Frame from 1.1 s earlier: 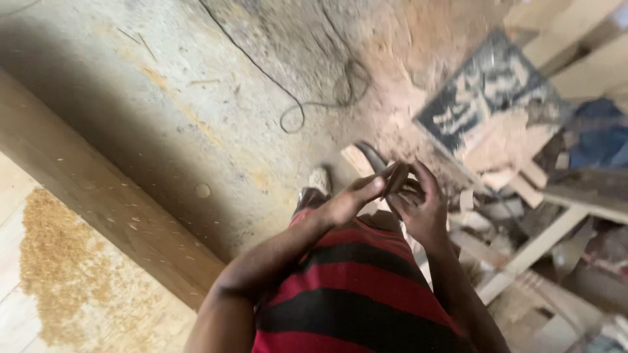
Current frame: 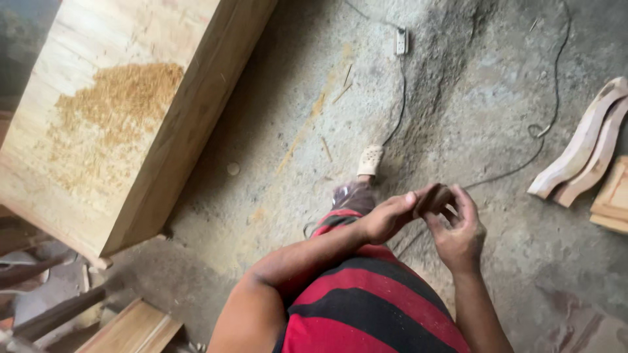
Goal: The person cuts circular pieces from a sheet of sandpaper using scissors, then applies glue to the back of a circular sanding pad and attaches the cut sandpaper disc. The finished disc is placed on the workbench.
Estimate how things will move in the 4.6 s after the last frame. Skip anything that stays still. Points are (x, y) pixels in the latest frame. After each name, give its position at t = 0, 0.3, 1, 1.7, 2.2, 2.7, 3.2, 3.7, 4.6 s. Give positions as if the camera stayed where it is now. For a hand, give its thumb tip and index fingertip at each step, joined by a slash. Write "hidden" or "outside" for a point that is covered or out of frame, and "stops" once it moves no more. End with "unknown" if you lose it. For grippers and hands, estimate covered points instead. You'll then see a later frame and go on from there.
round wooden sanding pad: (436, 200) (525, 103) outside outside outside outside outside outside outside
sandpaper disc with printed back: (426, 199) (510, 107) outside outside outside outside outside outside outside
left hand: (410, 198)/(442, 191) (506, 90)/(538, 98) outside outside outside outside outside outside outside
right hand: (428, 213)/(455, 187) (509, 122)/(550, 93) outside outside outside outside outside outside outside

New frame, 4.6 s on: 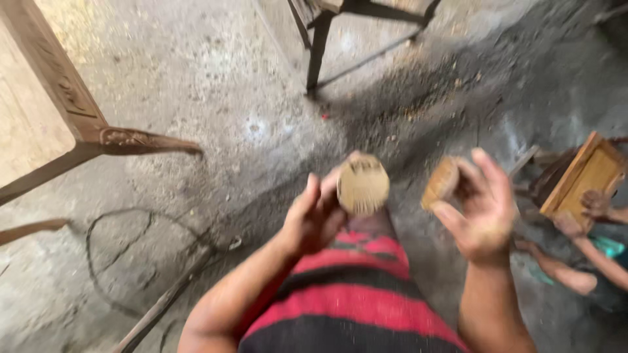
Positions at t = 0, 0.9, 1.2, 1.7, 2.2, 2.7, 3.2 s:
round wooden sanding pad: (442, 183) outside outside outside stops
sandpaper disc with printed back: (363, 184) (402, 14) outside outside outside stops
left hand: (309, 175)/(359, 160) outside outside outside outside (280, 136)/(265, 130) (295, 152)/(278, 141)
right hand: (435, 206)/(479, 151) outside outside outside (392, 157)/(409, 175) (372, 208)/(372, 197) (419, 250)/(431, 227)

